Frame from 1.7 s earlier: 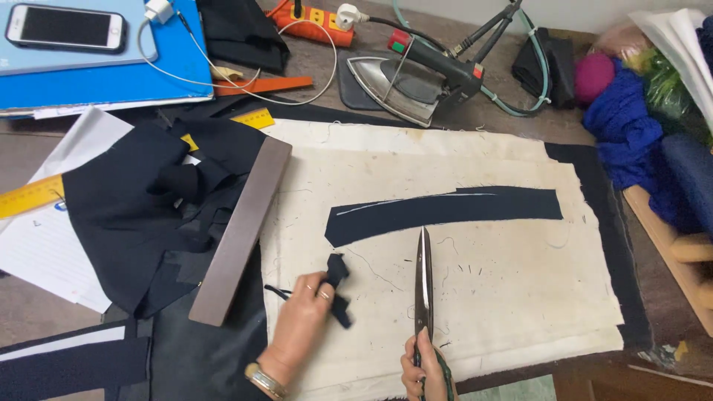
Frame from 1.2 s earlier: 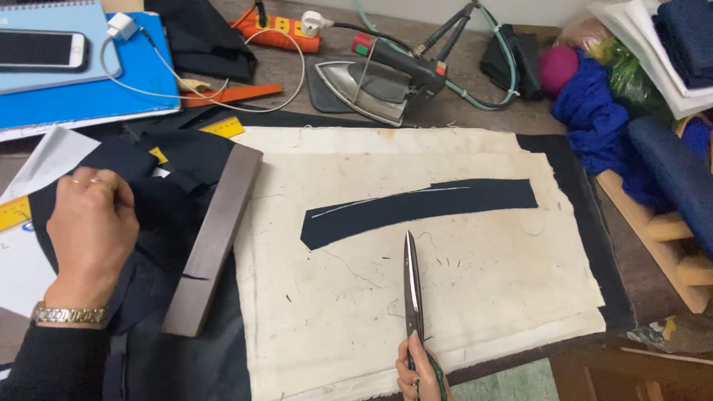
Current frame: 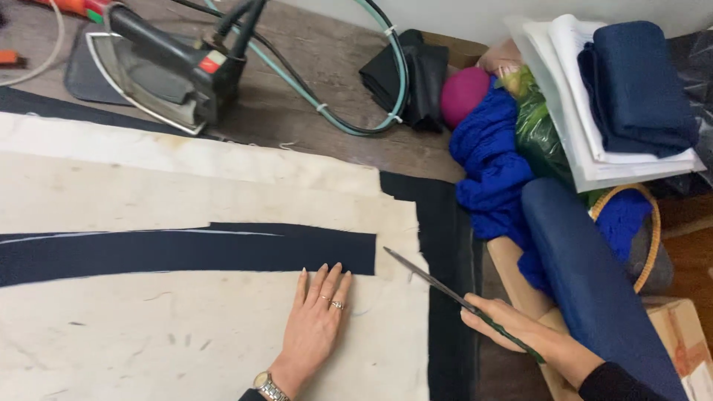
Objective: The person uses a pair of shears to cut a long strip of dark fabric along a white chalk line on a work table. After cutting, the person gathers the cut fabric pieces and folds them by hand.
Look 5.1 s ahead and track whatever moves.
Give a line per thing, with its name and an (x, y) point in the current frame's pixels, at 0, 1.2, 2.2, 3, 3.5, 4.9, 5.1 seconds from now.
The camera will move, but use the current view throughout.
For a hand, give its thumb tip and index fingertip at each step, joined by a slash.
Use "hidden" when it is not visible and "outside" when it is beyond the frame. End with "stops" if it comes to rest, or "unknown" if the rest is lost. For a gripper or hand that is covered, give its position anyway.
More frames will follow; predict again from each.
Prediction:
large shears with green handles: (468, 305) (444, 256) (441, 257) (428, 262) (415, 261) (400, 256) (398, 257)
left hand: (346, 305)/(348, 274) (374, 297)/(370, 267) (373, 299)/(369, 267) stops
right hand: (462, 317)/(469, 316) (445, 267)/(461, 266) (440, 267)/(460, 268) (431, 274)/(442, 271) (412, 273)/(429, 268) (403, 272)/(417, 261) (400, 273)/(414, 261)

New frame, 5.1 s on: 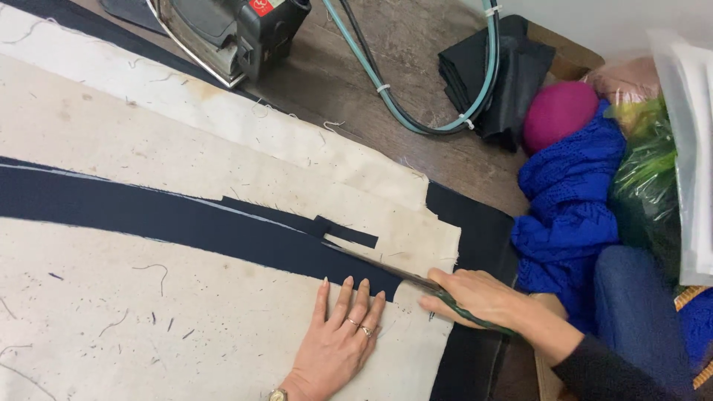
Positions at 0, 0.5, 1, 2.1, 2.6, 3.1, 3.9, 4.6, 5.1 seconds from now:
large shears with green handles: (423, 284) (407, 278) (416, 275) (387, 265) (366, 259) (359, 257) (334, 248) (326, 242) (314, 234)
left hand: (378, 330)/(384, 293) (377, 330)/(382, 294) (381, 334)/(383, 295) (273, 287)/(269, 251) (274, 287)/(270, 249) (271, 287)/(265, 250) (265, 285)/(261, 248) (270, 284)/(266, 246) (271, 283)/(267, 244)
right hand: (421, 304)/(441, 294) (400, 292)/(421, 289) (413, 295)/(432, 288) (383, 282)/(406, 282) (360, 276)/(387, 275) (357, 275)/(384, 275) (330, 267)/(360, 267) (322, 260)/(352, 261) (304, 248)/(338, 254)

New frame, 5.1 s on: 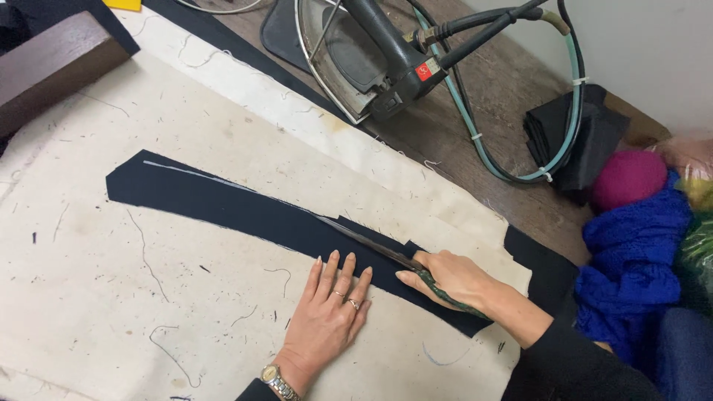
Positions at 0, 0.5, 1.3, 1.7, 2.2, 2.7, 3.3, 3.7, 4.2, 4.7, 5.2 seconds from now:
large shears with green handles: (407, 263) (401, 259) (386, 249) (390, 249) (376, 243) (369, 244) (353, 237) (352, 237) (340, 232) (341, 228) (323, 220)
left hand: (372, 303)/(372, 268) (372, 302)/(371, 267) (370, 301)/(369, 264) (357, 303)/(357, 264) (258, 245)/(254, 212) (257, 243)/(252, 211) (255, 244)/(244, 211) stops
right hand: (397, 274)/(426, 284) (390, 269)/(419, 278) (374, 259)/(405, 266) (383, 264)/(410, 266) (363, 258)/(392, 258) (358, 256)/(390, 263) (341, 250)/(372, 252) (341, 250)/(374, 253) (323, 244)/(358, 243) (326, 240)/(359, 242) (304, 230)/(343, 238)

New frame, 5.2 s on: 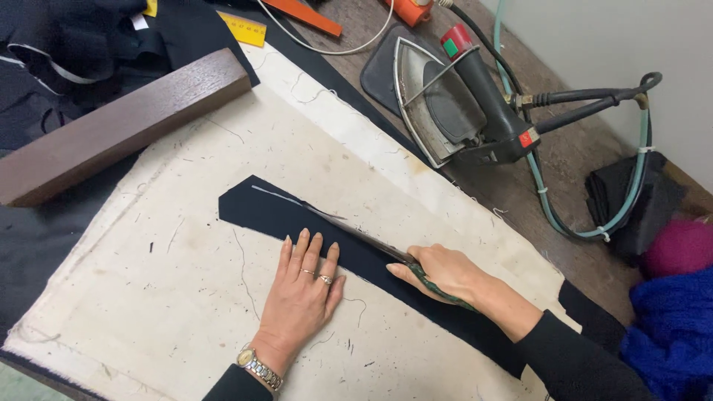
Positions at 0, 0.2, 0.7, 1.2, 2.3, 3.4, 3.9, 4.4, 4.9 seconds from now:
large shears with green handles: (404, 258) (404, 258) (392, 251) (385, 249) (373, 241) (357, 236) (352, 235) (345, 229) (385, 310)
left hand: (345, 276)/(337, 244) (344, 277)/(336, 244) (344, 276)/(336, 243) (343, 276)/(334, 244) (279, 253)/(277, 219) (274, 252)/(275, 217) (274, 252)/(274, 216) (273, 250)/(273, 216) (262, 211)/(263, 182)
right hand: (388, 267)/(422, 277) (390, 270)/(417, 275) (378, 264)/(410, 269) (372, 259)/(405, 267) (364, 258)/(393, 255) (344, 250)/(375, 249) (341, 248)/(375, 248) (330, 244)/(363, 242) (372, 329)/(403, 320)

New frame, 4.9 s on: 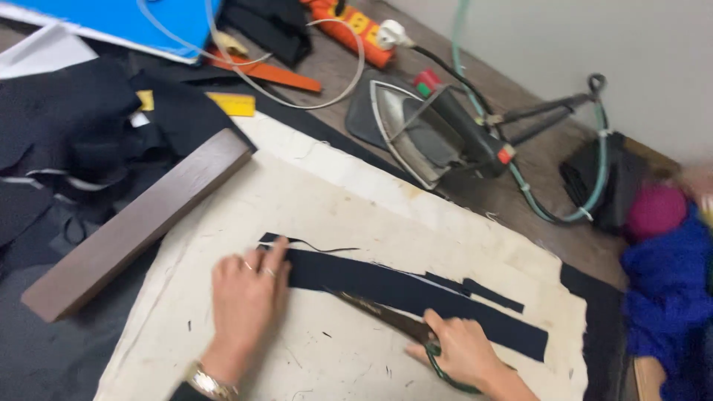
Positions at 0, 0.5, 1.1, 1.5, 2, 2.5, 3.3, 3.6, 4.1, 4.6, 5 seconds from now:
large shears with green handles: (414, 329) (444, 381) (449, 389) (479, 338) (412, 296) (365, 219) (344, 209) stops
thin dark fabric offcut: (443, 282) (452, 281) (329, 194) (314, 230) hidden hidden hidden hidden hidden hidden hidden
long brown wooden block: (138, 223) (138, 223) (138, 223) (138, 223) (138, 223) (163, 215) (137, 303) (138, 302) (89, 296) (206, 265) (38, 253)
large dark fabric piece: (45, 139) (45, 139) (45, 139) (45, 139) (45, 139) (45, 139) (45, 139) (45, 139) (45, 139) (45, 139) (60, 141)
left hand: (289, 266)/(285, 240) (428, 262)/(424, 259) (308, 207)/(316, 201) (299, 230)/(314, 221) (8, 131)/(36, 112) (160, 259)/(147, 209) (134, 320)/(149, 302) (135, 307)/(137, 296) (91, 291)/(100, 280) (160, 277)/(160, 281) outside
right hand: (407, 350)/(432, 334) (428, 398)/(458, 390) outside/(463, 391) (466, 358)/(485, 337) (402, 324)/(420, 295) (363, 242)/(370, 210) (120, 330)/(135, 278) (120, 315)/(118, 286) (100, 295)/(131, 274) (114, 269)/(130, 271) (202, 131)/(214, 118)

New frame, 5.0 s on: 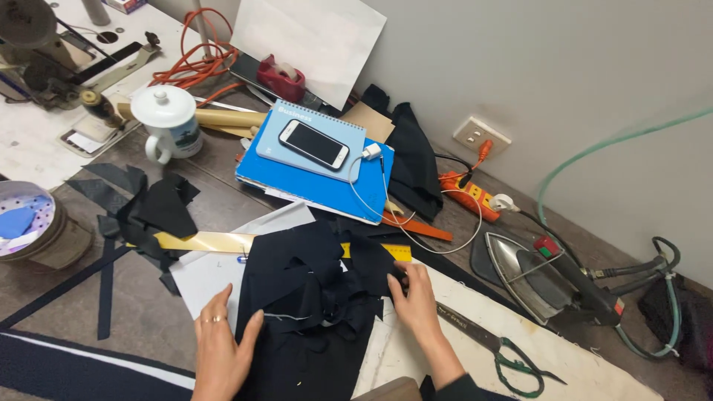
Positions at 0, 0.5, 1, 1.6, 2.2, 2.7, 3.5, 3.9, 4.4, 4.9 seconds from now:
large dark fabric piece: (284, 278) (295, 277) (320, 307) (314, 344) (315, 320) (316, 315) (355, 261) (378, 259) (353, 255) (316, 256)
bunch of dark fabric scraps: (329, 299) (332, 296) (339, 285) (359, 312) (363, 328) (368, 322) (375, 336) (367, 367) (399, 371) (369, 312)
left hand: (257, 315)/(229, 287) (257, 289)/(247, 267) (348, 362)/(345, 315) (281, 321)/(289, 311) (282, 344)/(283, 334) (309, 344)/(301, 348) (338, 270)/(334, 256) (361, 273)/(361, 260) (393, 318)/(358, 213) (311, 267)/(319, 247)
right hand: (391, 278)/(394, 265) (382, 269)/(381, 267) (334, 319)/(357, 275) (383, 310)/(371, 284) (406, 312)/(398, 287) (401, 324)/(393, 284) (411, 339)/(415, 294) (381, 314)/(388, 271) (393, 289)/(385, 239) (299, 363)/(304, 311)

